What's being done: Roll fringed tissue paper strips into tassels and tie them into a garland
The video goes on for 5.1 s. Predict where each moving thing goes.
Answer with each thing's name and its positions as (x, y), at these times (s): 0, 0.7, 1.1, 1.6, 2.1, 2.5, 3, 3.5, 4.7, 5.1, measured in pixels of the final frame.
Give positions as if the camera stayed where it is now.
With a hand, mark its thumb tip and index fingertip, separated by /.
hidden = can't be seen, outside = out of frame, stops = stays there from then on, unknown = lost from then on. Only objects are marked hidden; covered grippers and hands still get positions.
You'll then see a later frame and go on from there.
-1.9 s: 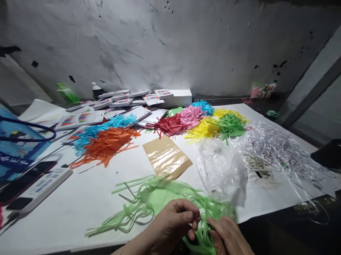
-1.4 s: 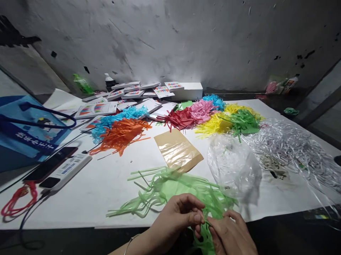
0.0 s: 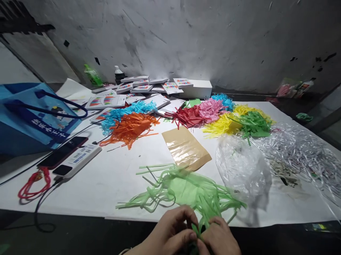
light green fringed tissue sheet: (186, 190) (183, 194) (185, 197) (194, 202) (187, 202) (187, 203) (188, 199) (194, 199) (190, 212) (190, 217)
light green fringed tissue bundle: (198, 234) (86, 179) (87, 176) stops
left hand: (195, 231)/(192, 232) (149, 175)/(152, 170) (163, 172)/(164, 165) (183, 226)/(188, 209) (160, 196)/(164, 192) (182, 227)/(187, 222) (177, 193)/(176, 199) (178, 193)/(177, 197) (185, 212)/(185, 211) (179, 210)/(178, 217)
right hand: (200, 241)/(199, 243) (185, 213)/(180, 200) (194, 224)/(189, 209) (210, 200)/(213, 188) (193, 225)/(186, 212) (202, 229)/(191, 219) (200, 194)/(199, 194) (216, 217)/(209, 201) (197, 221)/(193, 214) (203, 219)/(200, 221)

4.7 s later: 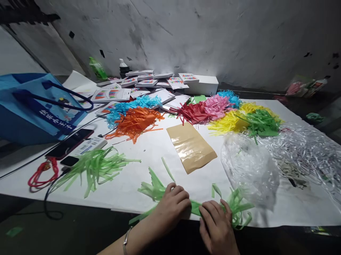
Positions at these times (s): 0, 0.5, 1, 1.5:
light green fringed tissue sheet: (196, 208) (195, 213) stops
left hand: (190, 207)/(189, 206) (184, 205)/(183, 212) (187, 213)/(188, 220) (185, 207)/(187, 213)
right hand: (203, 216)/(198, 209) (208, 215)/(205, 216) (205, 220)/(200, 220) (209, 214)/(205, 219)

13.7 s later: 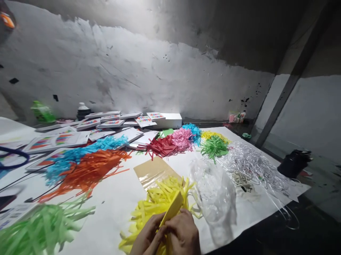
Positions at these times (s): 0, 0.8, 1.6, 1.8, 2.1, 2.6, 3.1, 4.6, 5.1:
yellow fringed tissue bundle: (163, 209) (164, 225) (166, 230) (167, 228) (168, 227) (168, 228) (168, 229) (145, 191) (178, 143)
left hand: (168, 225)/(172, 216) (164, 227)/(170, 234) (163, 233)/(169, 241) (166, 235)/(170, 239) (162, 234)/(171, 235) (158, 235)/(167, 230) (161, 235)/(167, 229) (129, 169)/(123, 170) (182, 141)/(180, 140)
right hand: (174, 225)/(165, 230) (171, 234)/(164, 228) (172, 232)/(167, 236) (170, 233)/(169, 243) (176, 228)/(174, 229) (175, 228)/(169, 227) (171, 232)/(167, 236) unknown

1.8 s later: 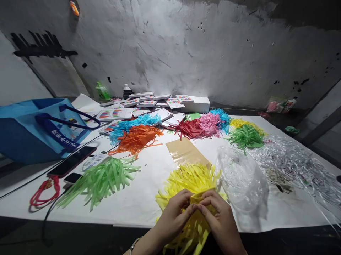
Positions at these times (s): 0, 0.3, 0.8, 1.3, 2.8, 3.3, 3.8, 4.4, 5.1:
yellow fringed tissue bundle: (192, 197) (193, 196) (193, 197) (193, 198) (175, 164) (205, 126) (207, 137) stops
yellow fringed tissue sheet: hidden hidden hidden hidden hidden hidden (223, 196) (196, 221) (198, 239)
left hand: (198, 204)/(199, 207) (193, 201)/(200, 205) (190, 201)/(196, 199) (193, 202)/(197, 199) (167, 142)/(161, 142) (212, 124)/(210, 123) (215, 185)/(222, 191) (191, 202)/(190, 201) (191, 207)/(192, 222)
right hand: (200, 203)/(199, 210) (206, 201)/(205, 202) (205, 201)/(200, 198) (202, 203)/(198, 204) unknown

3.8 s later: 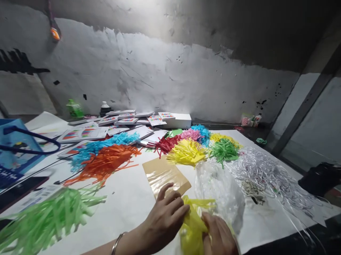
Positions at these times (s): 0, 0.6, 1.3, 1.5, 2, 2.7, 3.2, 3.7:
yellow fringed tissue sheet: (194, 221) outside outside outside (188, 237) (151, 248) (157, 241) (156, 244)
left hand: (184, 210)/(192, 215) (156, 236)/(158, 235) (151, 243)/outside outside outside (112, 245)/(126, 223) outside outside
right hand: (206, 231)/(198, 212) outside/(165, 248) outside outside/(174, 246) (213, 216)/(203, 206) (173, 253)/(165, 245) outside outside

